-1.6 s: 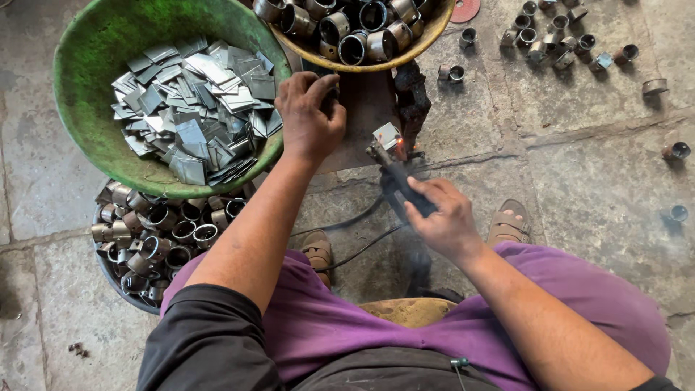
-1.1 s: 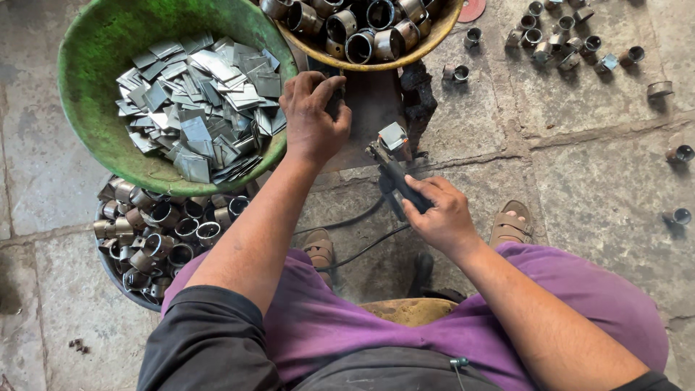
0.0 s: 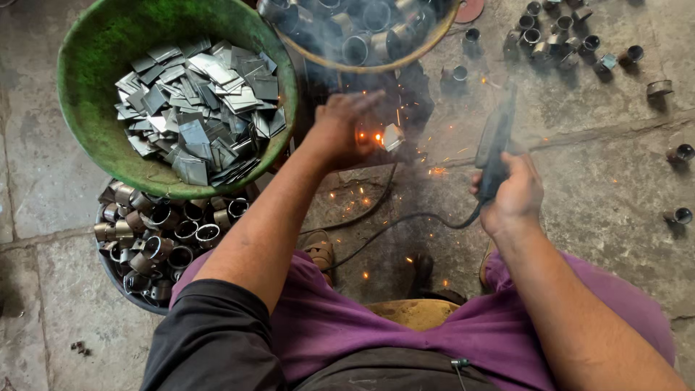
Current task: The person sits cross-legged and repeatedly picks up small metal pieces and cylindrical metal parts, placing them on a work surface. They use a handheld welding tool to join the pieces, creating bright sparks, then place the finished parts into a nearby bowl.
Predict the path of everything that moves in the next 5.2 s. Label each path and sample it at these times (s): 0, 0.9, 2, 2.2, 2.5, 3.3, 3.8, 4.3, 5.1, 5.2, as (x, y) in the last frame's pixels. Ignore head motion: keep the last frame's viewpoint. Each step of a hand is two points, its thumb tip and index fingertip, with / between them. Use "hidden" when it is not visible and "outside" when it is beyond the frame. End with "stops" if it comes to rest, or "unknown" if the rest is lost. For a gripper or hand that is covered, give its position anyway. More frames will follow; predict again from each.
black welding electrode holder: (496, 147) (540, 162) (564, 144) (560, 143) (553, 147) (519, 155) (500, 155) (491, 157) (464, 158) (462, 159)
short steel cylinder: hidden hidden outside outside (335, 42) (380, 137) stops
small square metal plate: hidden hidden hidden hidden hidden hidden hidden (217, 80) (381, 126) (380, 126)
left hand: (372, 145)/(380, 92) (389, 152)/(396, 99) outside outside (334, 62)/(351, 51) (273, 117)/(263, 95) (234, 94)/(221, 82) (234, 90)/(211, 67) (378, 141)/(372, 121) (377, 142)/(372, 120)
right hand: (507, 154)/(498, 147) (558, 166)/(542, 152) (583, 155)/(563, 143) (577, 153)/(559, 141) (570, 157)/(551, 144) (532, 160)/(522, 153) (511, 162)/(501, 151) (503, 166)/(498, 152) (474, 162)/(469, 154) (471, 162)/(468, 154)

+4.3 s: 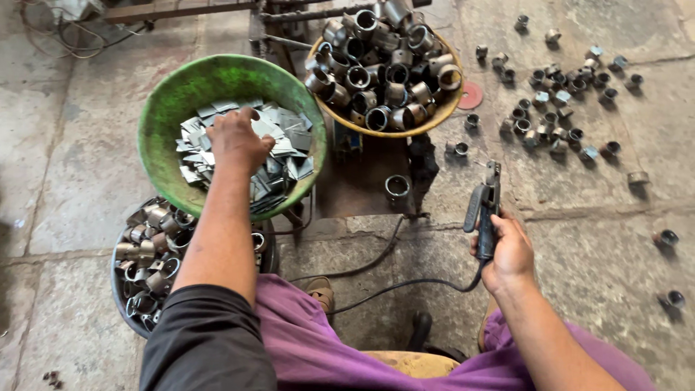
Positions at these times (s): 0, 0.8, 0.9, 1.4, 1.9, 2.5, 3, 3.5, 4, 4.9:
black welding electrode holder: (486, 212) (463, 210) (462, 211) (459, 209) (457, 210) (453, 211) (456, 211) (521, 210) (523, 229) (460, 214)
short steel cylinder: (397, 188) (397, 188) (397, 188) (397, 188) (397, 188) (391, 186) (393, 201) (437, 326) stops
small square metal plate: (261, 129) (392, 179) (392, 179) (393, 179) (393, 179) (397, 179) (406, 195) (417, 196) (411, 233) hidden
left hand: (274, 139)/(258, 119) (389, 191)/(385, 174) (388, 192)/(385, 173) (386, 194)/(387, 171) (389, 194)/(389, 166) (397, 194)/(390, 163) (403, 205)/(411, 182) (418, 202)/(419, 192) (419, 219)/(425, 223) (452, 247)/(459, 241)
right hand: (497, 219)/(492, 208) (472, 214)/(468, 208) (470, 214)/(467, 208) (465, 215)/(463, 208) (461, 216)/(460, 208) (458, 218)/(459, 210) (463, 216)/(462, 210) (525, 213)/(516, 222) (527, 230)/(518, 234) outside

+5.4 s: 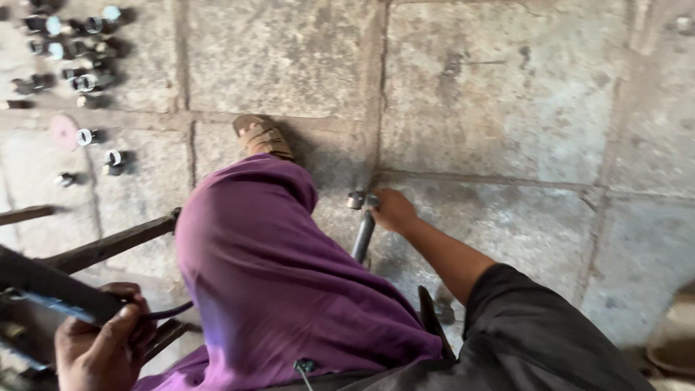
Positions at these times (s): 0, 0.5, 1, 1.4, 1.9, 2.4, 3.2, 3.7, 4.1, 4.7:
black welding electrode holder: (54, 293) (75, 324) outside outside outside outside (124, 240) (78, 268) (81, 290) (86, 278)
short steel cylinder: (356, 200) (351, 174) (268, 189) (99, 280) (113, 266) (99, 271) (40, 341) stops
small square metal plate: hidden hidden hidden hidden hidden hidden (178, 310) (116, 314) (111, 305) (74, 323)
left hand: (131, 313)/(135, 298) (154, 348)/(158, 334) outside outside outside outside/(23, 379) (156, 298)/(174, 285) (101, 301)/(104, 289) (133, 312)/(89, 283) (102, 327)/(59, 323)
right hand: (373, 210)/(372, 198) (358, 175)/(351, 167) (241, 209)/(214, 215) (50, 360)/(30, 317) (90, 309)/(57, 291) (89, 304)/(51, 290) (113, 261)/(136, 233) (71, 289)/(90, 260) (60, 293)/(85, 282) (53, 269)/(91, 272)

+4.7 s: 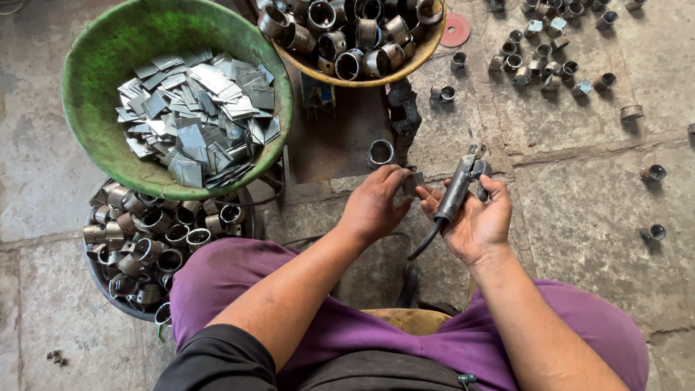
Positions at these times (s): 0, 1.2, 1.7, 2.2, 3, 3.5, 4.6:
black welding electrode holder: (458, 187) (430, 183) (420, 185) (416, 189) (416, 185) (467, 169) (389, 211)
small square metal plate: (412, 184) (375, 154) (377, 153) (378, 155) (372, 153) (367, 151) hidden
left hand: (407, 201)/(407, 172) (381, 174)/(362, 132) (379, 171)/(369, 150) (380, 172)/(371, 159) (372, 170)/(367, 156) (309, 95)/(300, 112) (317, 101)/(296, 79)
right hand: (483, 177)/(447, 180) (402, 216)/(436, 180) (398, 218)/(429, 180) (394, 221)/(423, 182) (394, 215)/(419, 183) (458, 175)/(460, 163) (386, 217)/(392, 195)

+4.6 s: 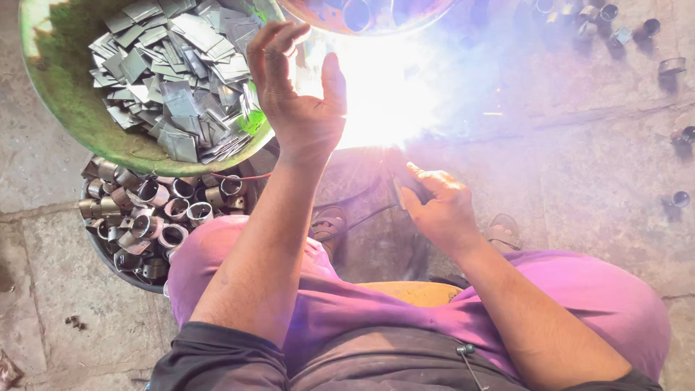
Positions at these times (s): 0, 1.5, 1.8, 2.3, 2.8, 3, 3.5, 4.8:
black welding electrode holder: (407, 182) (636, 113) outside (618, 109) (555, 96) (554, 97) (508, 88) (499, 98)
short steel cylinder: hidden (396, 115) (423, 133) (470, 90) (521, 43) (543, 23) stops
small square metal plate: hidden (395, 111) (424, 131) (574, 81) (553, 35) (545, 18) stops
short steel cylinder: hidden hidden hidden hidden outside outside (399, 81) (393, 93)
left hand: (329, 58)/(303, 30) (393, 128)/(405, 71) (420, 149)/(450, 103) (490, 83)/(479, 44) outside outside (391, 106)/(408, 75) (257, 54)/(249, 40)
right hand: (404, 190)/(411, 166) (693, 112)/(632, 105) outside (651, 88)/(618, 91) (571, 90)/(551, 94) (575, 94)/(544, 93) (510, 96)/(503, 76) (497, 105)/(493, 88)

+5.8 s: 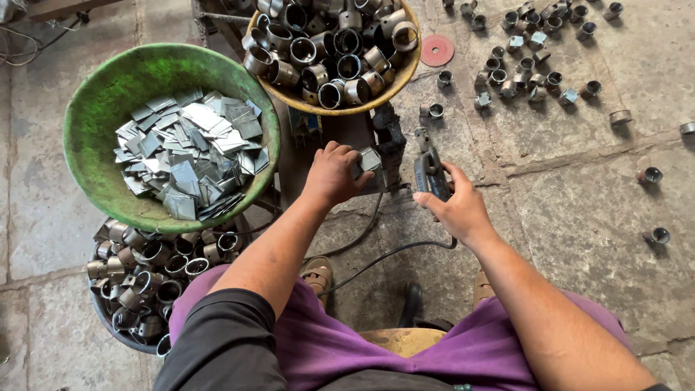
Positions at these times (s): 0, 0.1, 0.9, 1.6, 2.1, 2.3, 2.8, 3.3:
black welding electrode holder: (430, 172) (425, 173) (413, 182) (408, 188) (407, 190) (406, 190) (408, 190) (439, 171)
left hand: (367, 176)/(355, 163) (365, 176)/(356, 160) (365, 178)/(357, 130) (368, 177)/(363, 167) (368, 179)/(363, 167) (367, 181)/(363, 164) (357, 178)/(353, 169) (366, 178)/(364, 164)
right hand: (418, 197)/(439, 165) (411, 202)/(437, 165) (401, 215)/(424, 174) (396, 223)/(423, 180) (393, 225)/(419, 181) (393, 223)/(418, 182) (394, 222)/(418, 180) (430, 177)/(438, 163)

